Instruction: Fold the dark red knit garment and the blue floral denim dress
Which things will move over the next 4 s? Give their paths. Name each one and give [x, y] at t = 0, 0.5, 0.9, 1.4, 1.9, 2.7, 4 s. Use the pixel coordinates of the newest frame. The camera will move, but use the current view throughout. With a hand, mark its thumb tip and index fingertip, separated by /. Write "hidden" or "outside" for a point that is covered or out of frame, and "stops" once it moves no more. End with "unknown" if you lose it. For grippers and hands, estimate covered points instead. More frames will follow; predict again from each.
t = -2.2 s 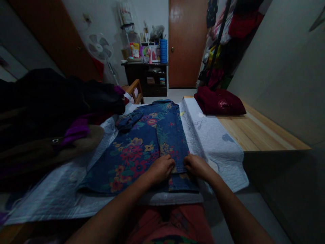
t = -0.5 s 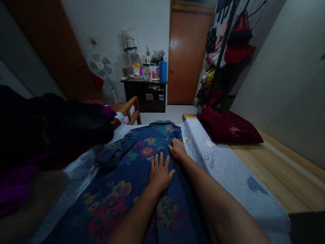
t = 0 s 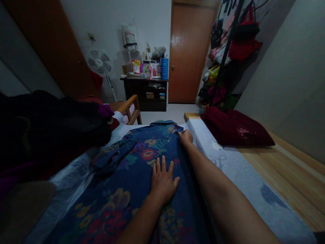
left hand: [178, 177]/[173, 162] [179, 177]/[173, 162] [179, 176]/[170, 158] [179, 177]/[170, 159] [179, 177]/[170, 159] [172, 172]/[170, 159] [182, 212]/[183, 194]
right hand: [179, 132]/[181, 133] [181, 135]/[179, 132] [172, 136]/[175, 130] [170, 138]/[176, 131] [174, 143]/[174, 142] [175, 160]/[177, 150] outside/[187, 215]

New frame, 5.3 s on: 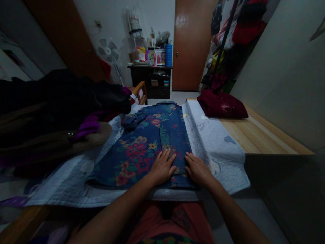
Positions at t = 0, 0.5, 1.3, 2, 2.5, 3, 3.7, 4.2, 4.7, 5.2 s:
left hand: [176, 167]/[176, 155] [176, 169]/[172, 153] [170, 141]/[168, 133] [177, 158]/[171, 144] [178, 161]/[175, 146] [176, 160]/[175, 147] [174, 167]/[175, 154] [173, 167]/[174, 153] [173, 167]/[174, 154] [171, 166]/[174, 154]
right hand: [185, 166]/[183, 157] [176, 154]/[175, 146] [175, 158]/[174, 148] [176, 138]/[175, 133] [175, 142]/[177, 135] [178, 159]/[178, 149] [180, 159]/[176, 152] [179, 163]/[180, 152] [179, 160]/[177, 151] [184, 161]/[182, 152]

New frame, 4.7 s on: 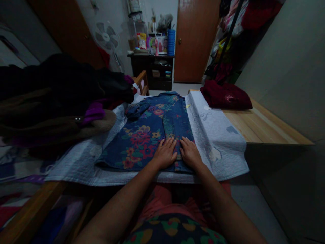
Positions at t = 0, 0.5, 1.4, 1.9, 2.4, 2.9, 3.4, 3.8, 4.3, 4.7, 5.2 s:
right hand: [182, 147]/[180, 139] [186, 148]/[185, 140] [185, 152]/[179, 142] [185, 152]/[179, 142] [184, 152]/[180, 141] [181, 150]/[180, 141] [188, 149]/[182, 140] [184, 141]/[181, 137] [180, 136]/[182, 128] stops

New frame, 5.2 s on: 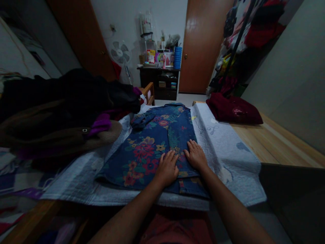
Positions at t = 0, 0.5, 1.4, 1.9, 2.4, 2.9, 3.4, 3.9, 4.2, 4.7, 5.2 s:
left hand: [175, 167]/[179, 156] [176, 167]/[179, 156] [175, 167]/[179, 156] [175, 167]/[179, 156] [172, 155]/[175, 149] [167, 143]/[167, 138] [146, 130]/[140, 122] [146, 129]/[140, 120] [154, 131]/[156, 125] [157, 131]/[152, 122] [160, 129]/[163, 126]
right hand: [185, 150]/[188, 142] [185, 150]/[188, 142] [185, 151]/[188, 143] [186, 151]/[188, 143] [184, 143]/[186, 139] [175, 142]/[176, 136] [175, 142]/[176, 135] [175, 143]/[176, 136] [176, 142]/[176, 137] [166, 129]/[166, 122] [167, 132]/[164, 129]

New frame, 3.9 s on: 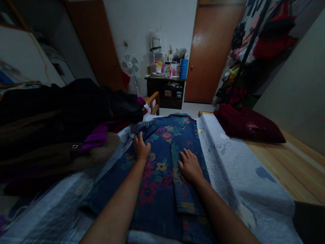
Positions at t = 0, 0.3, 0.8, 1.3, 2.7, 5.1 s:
left hand: [147, 143]/[141, 132] [155, 146]/[158, 139] [158, 145]/[154, 135] [162, 145]/[166, 141] [162, 148]/[163, 142] [167, 153]/[170, 150]
right hand: [179, 161]/[180, 152] [180, 161]/[180, 153] [169, 144]/[170, 136] [170, 148]/[167, 143] unknown

